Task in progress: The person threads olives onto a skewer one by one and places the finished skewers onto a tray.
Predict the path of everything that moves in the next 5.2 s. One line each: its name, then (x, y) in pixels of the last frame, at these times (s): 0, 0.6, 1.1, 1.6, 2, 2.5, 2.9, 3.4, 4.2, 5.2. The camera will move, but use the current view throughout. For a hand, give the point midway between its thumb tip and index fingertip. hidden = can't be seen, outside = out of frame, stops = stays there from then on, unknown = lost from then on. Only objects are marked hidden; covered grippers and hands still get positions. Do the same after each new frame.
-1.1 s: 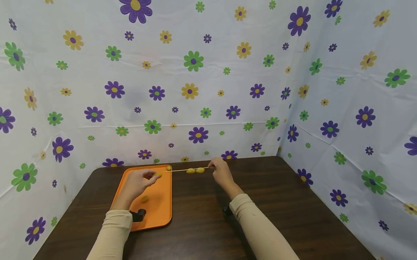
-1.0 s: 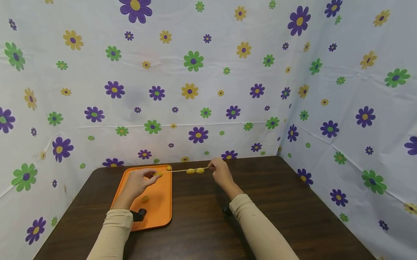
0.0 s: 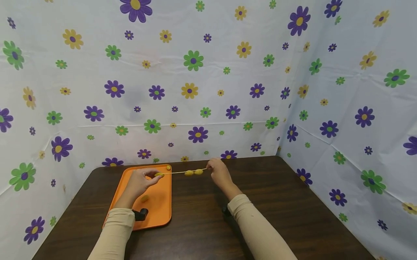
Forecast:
green olive: (160, 175) (160, 171) (162, 171) (164, 173) (166, 173) (166, 172) (169, 173) (169, 173) (170, 174) (174, 173)
left hand: (160, 178) (160, 175) (162, 174) (165, 176) (166, 176) (167, 175) (168, 175) (169, 175) (170, 176) (161, 183)

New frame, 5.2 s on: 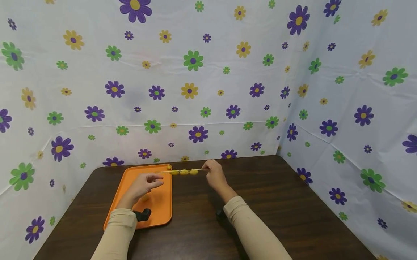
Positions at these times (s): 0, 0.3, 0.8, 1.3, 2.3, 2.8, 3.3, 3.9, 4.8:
wooden skewer with olives: (182, 171) (187, 169) (191, 170) (192, 169) (189, 173) (187, 177) stops
green olive: (175, 173) (179, 170) (183, 170) (184, 170) (181, 174) (179, 178) stops
green olive: (146, 198) (146, 198) (144, 198) (147, 192) (152, 181) (155, 182) (156, 183) stops
left hand: (161, 182) (145, 192) (144, 200) (145, 195) (152, 184) (156, 186) (157, 186) (159, 186) (161, 183)
right hand: (204, 170) (209, 170) (212, 170) (213, 169) (211, 172) stops

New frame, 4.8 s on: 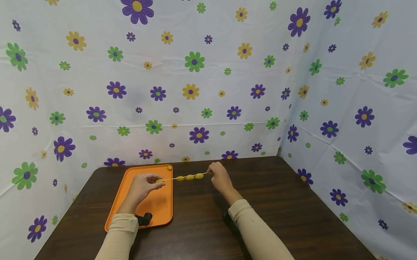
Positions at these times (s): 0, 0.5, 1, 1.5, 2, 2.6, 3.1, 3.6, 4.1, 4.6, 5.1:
wooden skewer with olives: (188, 177) (187, 177) (187, 177) (184, 178) (183, 178) (186, 176) (197, 173) (204, 168) (207, 167) (207, 165) (204, 167)
green olive: (180, 178) (180, 179) (179, 180) (177, 180) (176, 180) (179, 178) (190, 174) (198, 170) (201, 168) (202, 166) (197, 168)
green olive: (160, 181) (163, 182) (164, 182) (165, 181) (167, 182) (168, 180) (180, 175) (189, 170) (191, 168) (193, 166) (188, 168)
left hand: (162, 183) (165, 184) (166, 184) (167, 184) (167, 184) (168, 183) (156, 179) (160, 170) (168, 168) (168, 167) (166, 165)
right hand: (212, 175) (211, 174) (210, 174) (208, 174) (208, 175) (210, 174) (220, 172) (226, 168) (229, 166) (230, 165) (225, 166)

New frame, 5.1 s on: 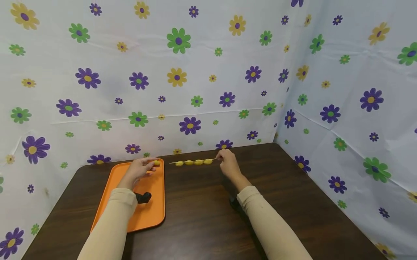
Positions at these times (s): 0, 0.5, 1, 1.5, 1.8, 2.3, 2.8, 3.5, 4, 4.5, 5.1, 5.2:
wooden skewer with olives: (196, 162) (192, 163) (191, 163) (191, 164) (191, 164) (191, 164) (191, 165) (191, 166) stops
green olive: (189, 163) (186, 164) (184, 165) (185, 165) (185, 166) (184, 166) (186, 167) (184, 167) stops
green olive: (179, 164) (176, 165) (174, 166) (175, 166) (175, 167) (174, 167) (176, 168) (174, 169) (175, 171) (175, 169) (174, 171) (173, 172)
green olive: (156, 163) (159, 165) (161, 166) (162, 167) (162, 168) (164, 168) (162, 169) (161, 172) (160, 173) stops
left hand: (154, 162) (157, 165) (159, 166) (159, 167) (160, 167) (161, 167) (160, 168) (161, 172) (160, 173) (161, 172) stops

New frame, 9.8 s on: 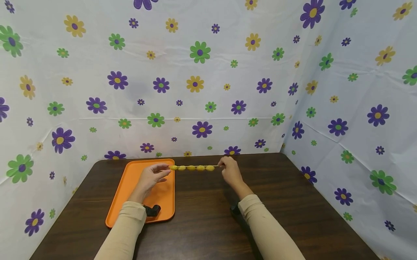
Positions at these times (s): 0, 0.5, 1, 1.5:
wooden skewer with olives: (197, 168) (188, 168) (170, 170) (156, 176)
green olive: (191, 168) (181, 169) (164, 170) (154, 173)
green olive: (182, 168) (173, 168) (158, 169) (151, 168)
green olive: (173, 168) (166, 168) (153, 168) (149, 164)
left hand: (168, 169) (147, 171) (138, 173) (137, 172)
right hand: (221, 168) (209, 170) (187, 174) (163, 189)

